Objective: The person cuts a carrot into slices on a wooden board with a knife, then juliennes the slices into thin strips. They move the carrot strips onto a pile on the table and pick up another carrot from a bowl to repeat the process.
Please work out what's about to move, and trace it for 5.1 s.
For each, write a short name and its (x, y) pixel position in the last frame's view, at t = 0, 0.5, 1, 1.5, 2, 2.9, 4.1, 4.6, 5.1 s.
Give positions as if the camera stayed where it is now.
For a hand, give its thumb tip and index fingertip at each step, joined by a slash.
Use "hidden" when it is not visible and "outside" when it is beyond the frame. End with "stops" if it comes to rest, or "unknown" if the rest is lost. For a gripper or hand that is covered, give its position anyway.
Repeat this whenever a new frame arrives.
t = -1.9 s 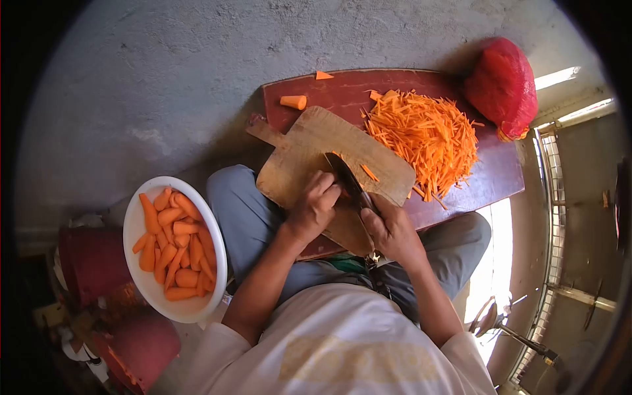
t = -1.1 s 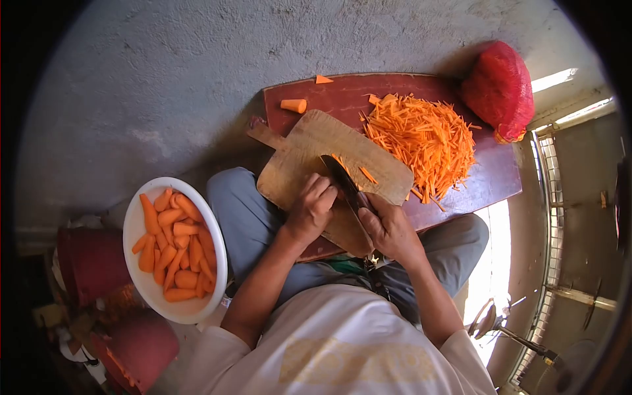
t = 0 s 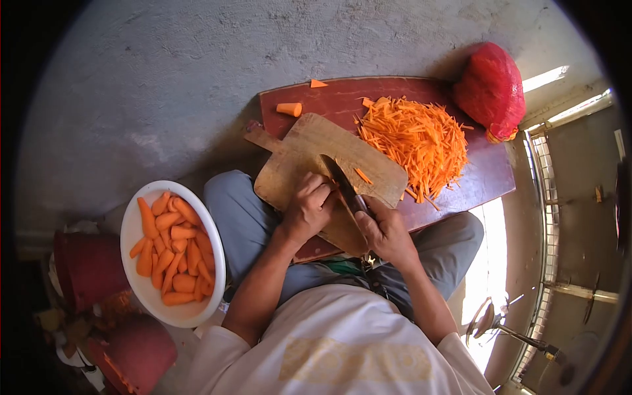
cleaver knife: (346, 186) (345, 191) (343, 190) (348, 190) (352, 185) (456, 147) (445, 146) (440, 153) (440, 155)
bunch of carrot strips: (339, 191) (337, 189) (339, 183) (339, 189) (364, 177) hidden hidden hidden hidden
tapered carrot slices: hidden hidden hidden hidden hidden (384, 103) (391, 102) (377, 119) (352, 176)
left hand: (331, 192)/(335, 191) (329, 196)/(333, 194) (329, 198)/(333, 195) (326, 193)/(330, 189) (311, 180)/(310, 178) (371, 141)/(372, 134) (389, 106)/(392, 94) (374, 127)/(380, 116) (346, 165)/(357, 155)
right hand: (358, 214)/(357, 201) (361, 218)/(358, 208) (356, 220)/(356, 209) (361, 218)/(359, 206) (370, 206)/(364, 196) (478, 155)/(462, 148) (463, 149)/(449, 143) (458, 155)/(443, 145) (456, 157)/(441, 149)

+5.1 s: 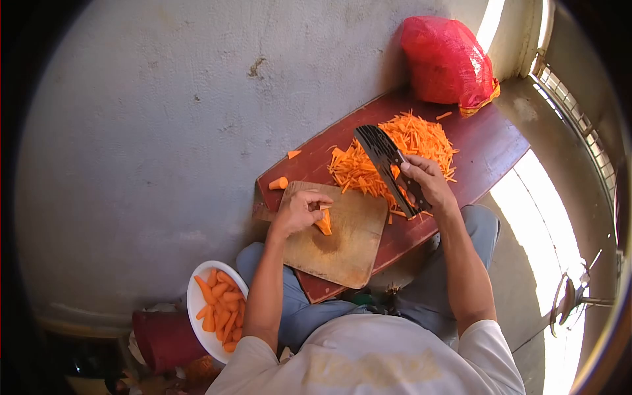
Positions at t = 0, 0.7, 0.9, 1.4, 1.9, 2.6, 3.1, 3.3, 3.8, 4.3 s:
small flat carrot slice: hidden hidden hidden (336, 156) (323, 175) (316, 206) stops
left hand: (322, 214)/(330, 201) (335, 165)/(337, 154) (336, 157)/(340, 147) (334, 163)/(333, 154) (321, 175)/(317, 176) (345, 157)/(352, 144) (343, 163)/(344, 152) (341, 164)/(342, 153) (335, 168)/(343, 157) (333, 170)/(336, 159)

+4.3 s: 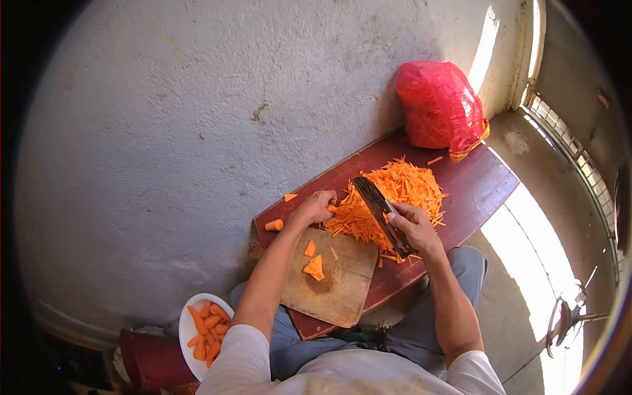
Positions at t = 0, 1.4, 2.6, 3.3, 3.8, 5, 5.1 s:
cleaver knife: (380, 214) (376, 221) (383, 214) (384, 210) (381, 211) (343, 265) (353, 255)
rectangular carrot slice: (332, 208) (337, 197) (324, 269) stops
thin carrot piece: hidden hidden hidden (344, 197) (340, 197) (309, 264) (310, 264)
left hand: (327, 214)/(330, 203) (332, 192)/(331, 189) (325, 231)/(323, 223) (341, 200)/(347, 188) (335, 200)/(336, 186) (306, 266)/(306, 260) (307, 267)/(307, 261)
right hand: (387, 213)/(380, 212) (383, 222)/(376, 221) (389, 215)/(383, 215) (388, 213)/(382, 210) (385, 215)/(382, 214) (352, 272)/(349, 267) (363, 260)/(361, 255)

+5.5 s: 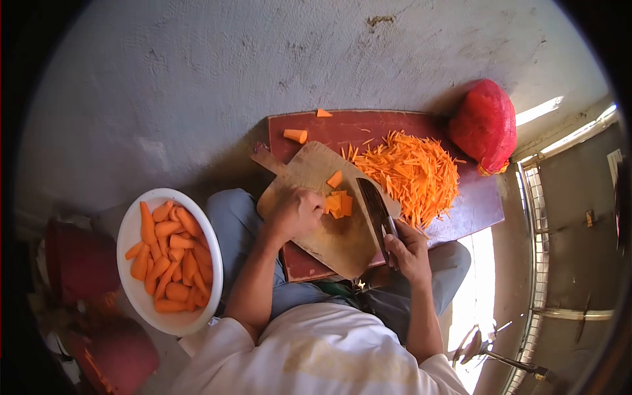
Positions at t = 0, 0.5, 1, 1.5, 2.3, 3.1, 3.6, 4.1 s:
cleaver knife: (378, 216) (354, 224) (362, 229) (390, 218) (370, 226) (367, 222) (367, 224) (360, 211)
left hand: (322, 212)/(321, 205) (325, 215)/(326, 191) (332, 220)/(335, 205) (332, 208)/(333, 198) (332, 207)/(336, 201) (342, 216)/(346, 214) (340, 219)/(346, 215) (334, 225)/(339, 221)
right hand: (388, 234)/(383, 225) (360, 245)/(361, 227) (370, 256)/(370, 240) (400, 235)/(397, 222) (379, 247)/(376, 233) (376, 246)/(375, 232) (374, 252)/(375, 235) (366, 245)/(370, 226)

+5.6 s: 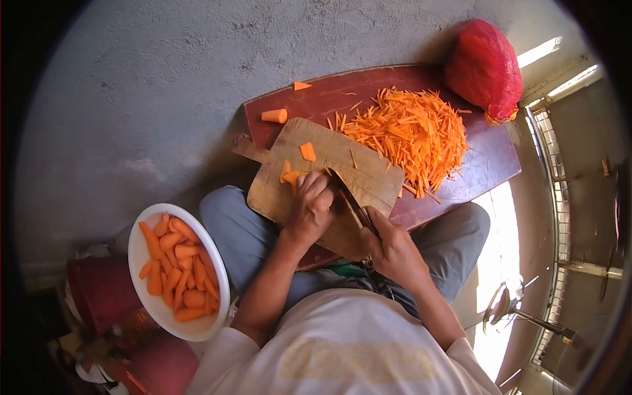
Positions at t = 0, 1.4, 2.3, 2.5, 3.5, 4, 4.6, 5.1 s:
small flat carrot slice: (308, 151) (308, 151) (308, 151) (308, 151) (327, 163) (338, 184) (336, 189) (335, 189)
rectangular carrot slice: (338, 196) (339, 193) (344, 204) (347, 203) (371, 196) stops
left hand: (331, 200)/(335, 192) (331, 198)/(334, 194) (329, 196)/(336, 190) (328, 197)/(336, 190) (328, 174)/(332, 153) (329, 194)/(335, 189) (326, 202)/(328, 199) (325, 196)/(332, 191)
right hand: (362, 233)/(363, 213) (371, 227)/(374, 207) (373, 231)/(374, 209) (370, 232)/(372, 210) (376, 231)/(377, 212) (373, 230)/(372, 213) (364, 230)/(366, 211) (362, 230)/(363, 211)

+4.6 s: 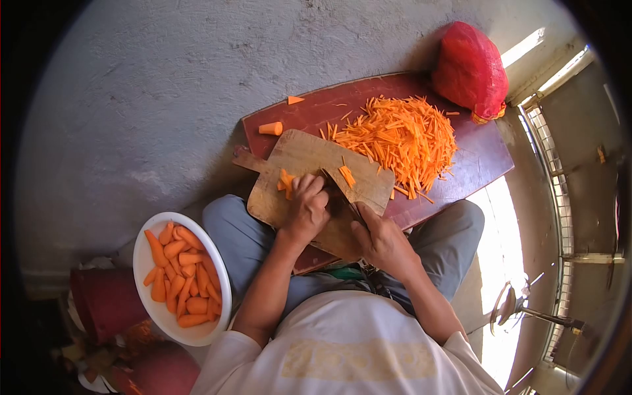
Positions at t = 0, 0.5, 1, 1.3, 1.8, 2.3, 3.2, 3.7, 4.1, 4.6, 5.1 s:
cleaver knife: (344, 196) (343, 199) (332, 191) (331, 191) (347, 187) (358, 186) (350, 202) (346, 209) (337, 196) (332, 194) (332, 198)
small flat carrot slice: (331, 195) (329, 194) (328, 194) (329, 191) (331, 186) (358, 166) (354, 169) stops
left hand: (321, 206)/(322, 202) (320, 200)/(326, 195) (319, 202)/(320, 199) (318, 202)/(318, 201) (311, 185)/(311, 183) (300, 193)/(294, 174) (322, 199)/(323, 197) (319, 204)/(321, 200) (316, 204)/(320, 199) (314, 203)/(319, 197) (311, 202)/(316, 199)
right hand: (356, 228)/(358, 210) (354, 227)/(354, 210) (345, 219)/(347, 200) (346, 218)/(347, 200) (359, 213)/(359, 197) (372, 212)/(373, 199) (362, 230)/(363, 212) (359, 241)/(360, 220) (351, 227)/(353, 207) (345, 225)/(346, 209) (346, 225)/(346, 204)

